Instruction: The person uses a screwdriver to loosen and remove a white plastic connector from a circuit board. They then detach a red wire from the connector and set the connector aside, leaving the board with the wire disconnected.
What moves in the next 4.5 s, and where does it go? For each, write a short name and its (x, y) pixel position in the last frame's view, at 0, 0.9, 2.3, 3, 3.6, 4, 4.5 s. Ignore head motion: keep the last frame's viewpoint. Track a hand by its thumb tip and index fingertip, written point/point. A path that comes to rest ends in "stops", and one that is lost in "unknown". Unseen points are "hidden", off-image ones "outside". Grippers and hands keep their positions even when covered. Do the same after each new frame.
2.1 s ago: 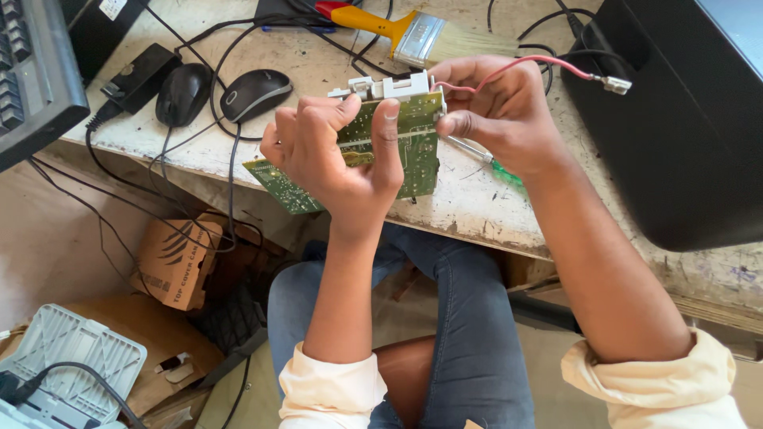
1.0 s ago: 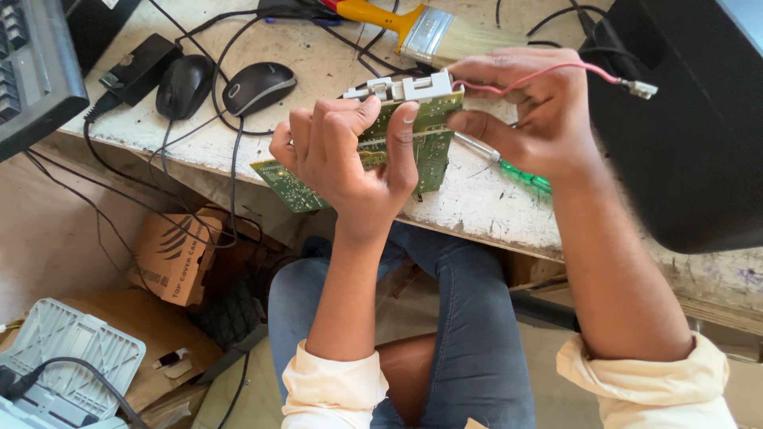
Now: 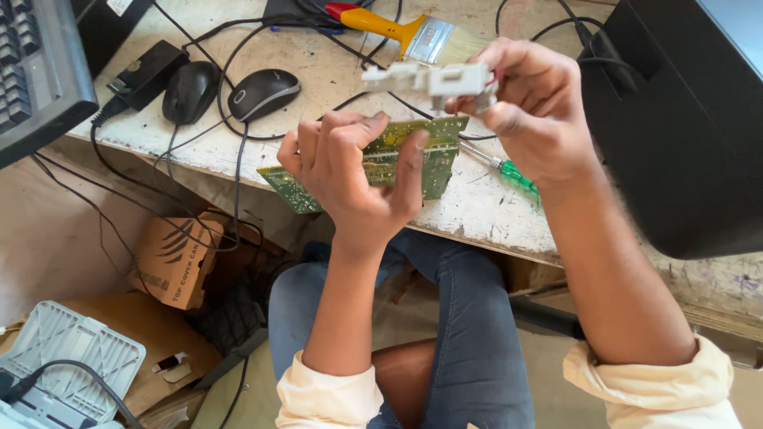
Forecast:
green and brown circuit board with red wire: (379, 163) (393, 199) (388, 223) (389, 216) (378, 218) (386, 216) (395, 221)
white plastic connector: (432, 81) (446, 51) (374, 187) (391, 163) (382, 162) (387, 166) (391, 162)
left hand: (423, 130)/(382, 124) (405, 233)/(397, 250) (354, 222)/(332, 207) unknown
right hand: (490, 118)/(483, 75) (493, 102)/(497, 65) (419, 215)/(385, 136) (410, 192)/(397, 139) (406, 197)/(387, 139) (410, 193)/(396, 139) (416, 191)/(398, 136)

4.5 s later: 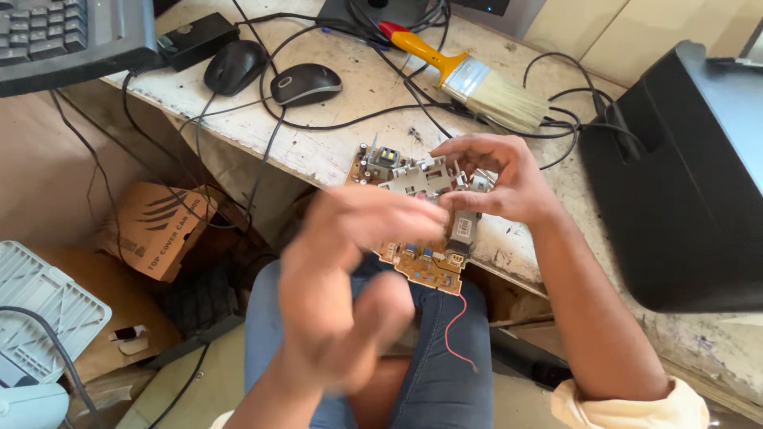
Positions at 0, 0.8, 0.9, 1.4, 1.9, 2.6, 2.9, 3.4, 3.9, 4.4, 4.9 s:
green and brown circuit board with red wire: (417, 232) (415, 218) (417, 218) (414, 223) (414, 213) (409, 216) stops
white plastic connector: (422, 179) (423, 174) (418, 176) (402, 183) (449, 127) (429, 127) stops
left hand: (408, 271)/(413, 215) (392, 227)/(362, 187) (402, 230)/(379, 194) (378, 218)/(366, 196) (360, 217)/(333, 209) (326, 235)/(335, 226) (370, 298)/(384, 274) (361, 253)/(389, 259) (361, 253)/(389, 258) (362, 255)/(386, 260) (359, 260)/(386, 261)
right hand: (444, 209)/(436, 157) (446, 196)/(445, 156) (444, 197)/(442, 161) (432, 207)/(424, 163) (461, 149)/(484, 117) (433, 199)/(425, 170) (436, 196)/(426, 166) (428, 192)/(424, 165) stops

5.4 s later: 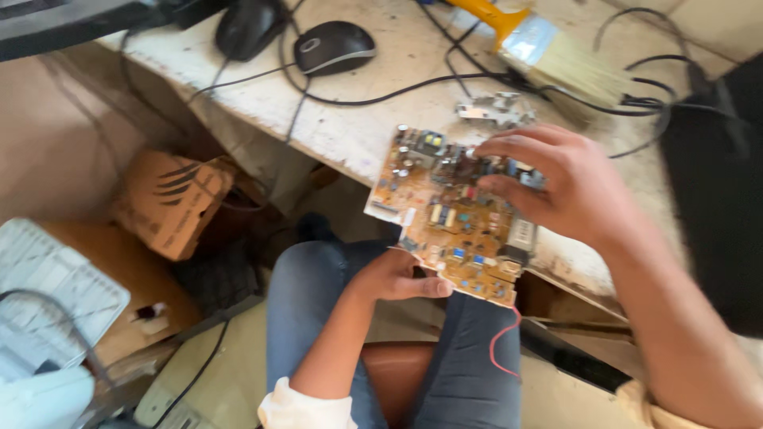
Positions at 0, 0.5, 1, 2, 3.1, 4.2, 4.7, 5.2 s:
green and brown circuit board with red wire: (453, 212) (439, 235) (423, 203) (423, 192) (426, 188) (437, 192) (432, 185) (440, 188)
white plastic connector: (494, 110) (494, 110) (494, 110) (494, 110) (494, 110) (494, 110) (494, 110) (580, 99)
green-handled screwdriver: (577, 195) (577, 195) (577, 195) (577, 195) (577, 195) hidden (602, 233) hidden
left hand: (447, 292)/(456, 273) (382, 283)/(410, 229) (326, 213)/(372, 196) (382, 255)/(360, 240) (459, 295)/(402, 217) (457, 291)/(408, 217) (467, 281)/(434, 230) (467, 281)/(433, 243)
right hand: (488, 186)/(482, 149) (491, 164)/(482, 146) (476, 199)/(464, 163) (480, 207)/(481, 190) (476, 261)/(440, 245) (571, 119)/(567, 117) (538, 186)/(542, 159) (575, 153)/(581, 137)

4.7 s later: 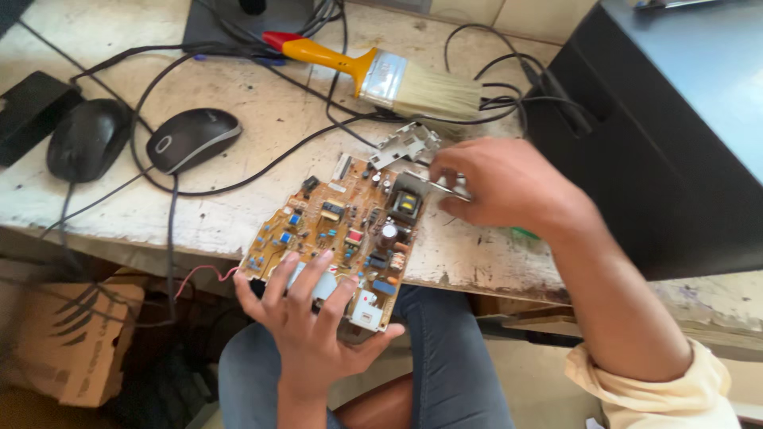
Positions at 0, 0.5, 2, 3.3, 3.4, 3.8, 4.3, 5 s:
green and brown circuit board with red wire: (337, 238) (347, 238) (345, 247) (343, 252) (343, 252) (341, 253) stops
white plastic connector: (405, 145) (438, 130) (407, 146) stops
green-handled screwdriver: (515, 229) hidden (427, 193) (434, 224) (430, 242) (422, 211) (417, 225) (417, 211)
left hand: (402, 325)/(352, 286) (402, 324)/(357, 297) (394, 351)/(350, 312) (383, 352)/(339, 317) (384, 352)/(338, 317) (383, 354)/(337, 320) (381, 353)/(338, 316) (385, 354)/(328, 313)
right hand: (443, 204)/(439, 176) (466, 163)/(468, 146) (387, 267)/(372, 262) (386, 280)/(368, 278) (387, 288)/(371, 283) (382, 273)/(371, 271) (381, 289)/(364, 276) (373, 283)/(366, 266)

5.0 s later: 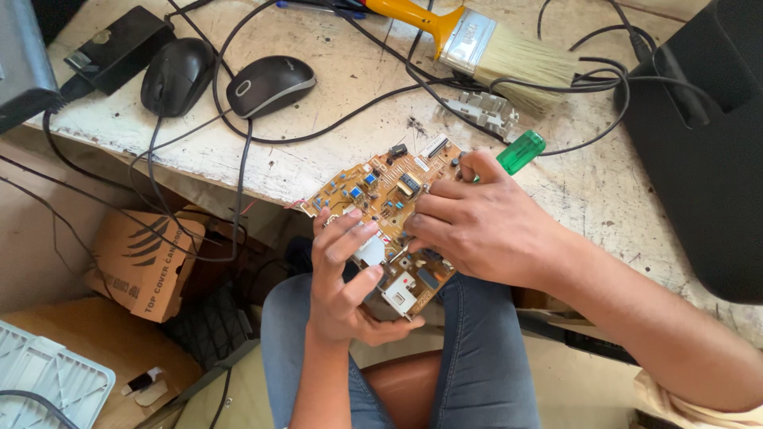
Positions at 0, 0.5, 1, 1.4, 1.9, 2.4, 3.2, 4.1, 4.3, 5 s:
left hand: (427, 320)/(376, 270) (427, 321)/(358, 271) (429, 319)/(358, 273) (423, 318)/(390, 278) (422, 315)/(389, 279) (422, 317)/(389, 277) (422, 321)/(380, 277) (422, 319)/(379, 281) (420, 318)/(381, 278) (421, 320)/(394, 277)
right hand: (423, 249)/(418, 231) (423, 258)/(414, 242) (414, 257)/(418, 248) (417, 258)/(417, 247) (416, 255)/(415, 242) (413, 257)/(417, 244) (416, 257)/(411, 248) (418, 256)/(411, 249) (416, 260)/(411, 253) (410, 258)/(414, 247)

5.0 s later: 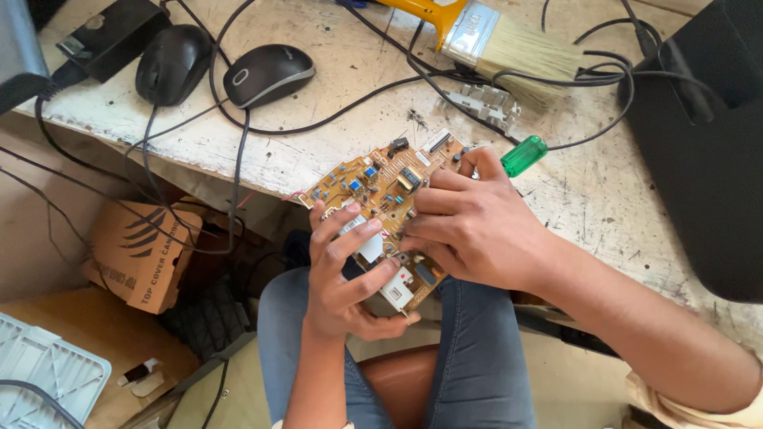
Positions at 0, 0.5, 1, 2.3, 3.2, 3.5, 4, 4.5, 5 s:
green-handled screwdriver: (478, 181) (477, 180) (478, 182) (579, 184) stops
left hand: (421, 313)/(395, 270) (412, 321)/(378, 248) (382, 265)/(386, 242) (361, 253)/(349, 247) (404, 251)/(382, 241) (401, 247)/(393, 240) (394, 244)/(386, 234) (391, 242)/(382, 236) (398, 245)/(388, 237)
right hand: (411, 251)/(415, 240) (412, 250)/(416, 239) (409, 252)/(417, 241) (441, 192)/(447, 169) (423, 249)/(415, 238) (423, 243)/(416, 232) (415, 239)/(411, 228) stops

